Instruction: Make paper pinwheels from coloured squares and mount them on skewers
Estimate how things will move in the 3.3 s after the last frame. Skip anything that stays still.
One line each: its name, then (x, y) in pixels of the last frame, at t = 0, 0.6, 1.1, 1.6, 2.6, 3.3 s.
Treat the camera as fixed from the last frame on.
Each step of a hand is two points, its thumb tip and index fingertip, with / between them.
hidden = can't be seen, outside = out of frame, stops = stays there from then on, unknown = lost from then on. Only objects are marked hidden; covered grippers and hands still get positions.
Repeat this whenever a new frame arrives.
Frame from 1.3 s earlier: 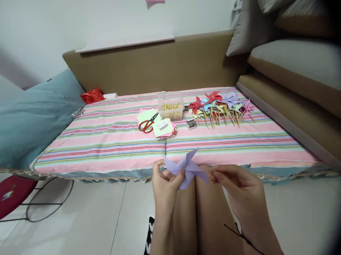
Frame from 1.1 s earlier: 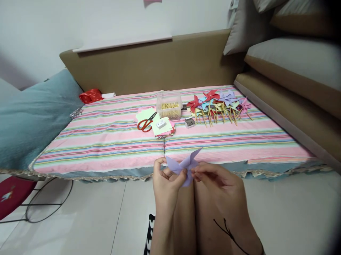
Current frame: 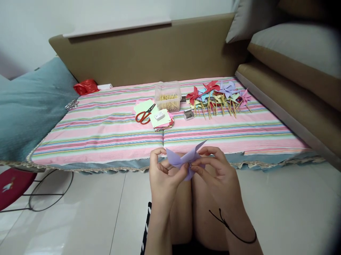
right hand: (194, 163)/(193, 166) (193, 165)/(192, 167) (193, 164)/(192, 167) (193, 164)/(190, 166) (193, 166)/(193, 166) (193, 166)/(206, 152)

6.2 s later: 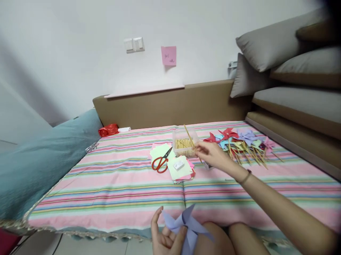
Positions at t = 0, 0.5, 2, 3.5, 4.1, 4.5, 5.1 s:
wooden skewer: (191, 140) outside outside outside outside outside outside
right hand: (196, 153)/(194, 153) outside outside unknown

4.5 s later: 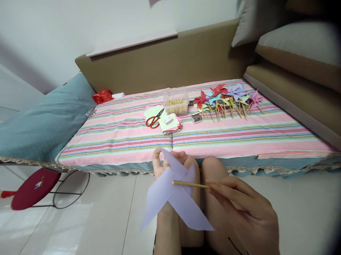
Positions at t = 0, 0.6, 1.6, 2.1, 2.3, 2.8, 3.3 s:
purple paper pinwheel: (174, 190) (181, 167) (191, 147) (189, 148) (180, 145) (173, 141) (176, 139)
wooden skewer: (202, 186) (206, 173) (202, 176) (198, 182) (192, 176) (187, 173) (191, 168)
metal thumbtack: hidden hidden (191, 147) (189, 148) (180, 145) (173, 141) (176, 139)
left hand: (168, 154)/(159, 149) (174, 161)/(166, 152) (192, 160)/(184, 156) (196, 161)/(195, 161) (188, 157)/(187, 158) (184, 157)/(181, 156) (175, 154)/(175, 156)
right hand: (214, 191)/(207, 183) (216, 181)/(210, 173) (199, 174)/(196, 172) (194, 176)/(192, 176) (192, 180)/(190, 180) (191, 184)/(190, 187) (195, 179)/(194, 182)

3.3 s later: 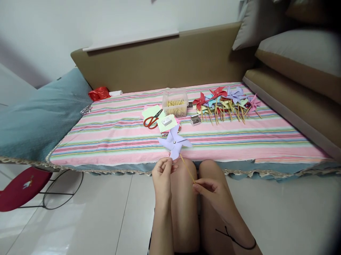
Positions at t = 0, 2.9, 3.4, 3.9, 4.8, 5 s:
left hand: (173, 158)/(173, 160) (175, 190)/(179, 182) (174, 190)/(177, 182) (166, 142)/(168, 140) (167, 125)/(166, 121) (165, 122)/(163, 119)

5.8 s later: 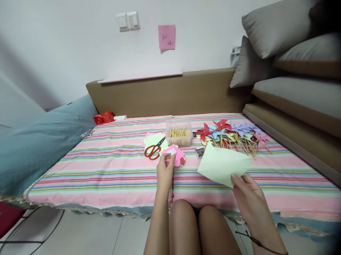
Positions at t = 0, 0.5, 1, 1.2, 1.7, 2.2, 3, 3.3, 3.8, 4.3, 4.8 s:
light green paper square: (223, 166) (231, 235) (211, 229) (219, 239) (223, 249) (214, 237) (221, 242) (221, 244) (219, 248) (214, 242) (221, 243)
right hand: (231, 173)/(230, 166) (258, 237)/(253, 251) (244, 247)/(236, 247) (245, 248)/outside (234, 245)/(238, 249) (230, 247)/(240, 212) (235, 249)/(242, 207) (234, 253)/(241, 208) outside/(241, 208) (248, 252)/(242, 215) (234, 250)/(239, 210)

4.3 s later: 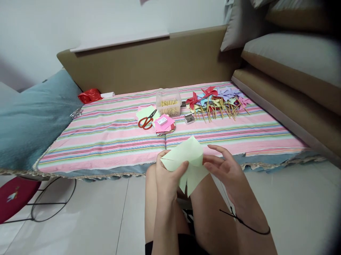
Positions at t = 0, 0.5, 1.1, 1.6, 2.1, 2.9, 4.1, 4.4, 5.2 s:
light green paper square: (188, 163) (193, 163) (175, 158) (180, 157) (185, 154) (189, 155) (192, 164) (193, 164) (193, 161)
left hand: (187, 161)/(171, 152) (192, 162)/(177, 150) (172, 155)/(161, 148) (180, 154)/(174, 149) (187, 155)/(179, 152) (190, 156)/(181, 150) (188, 161)/(176, 151) (194, 165)/(177, 151) (179, 155)/(171, 152)
right hand: (207, 159)/(208, 147) (199, 163)/(207, 146) (212, 163)/(212, 150) (193, 175)/(193, 172) (195, 160)/(200, 161) (197, 158)/(201, 162) (197, 165)/(206, 148) (197, 165)/(206, 149) (197, 162)/(208, 149)

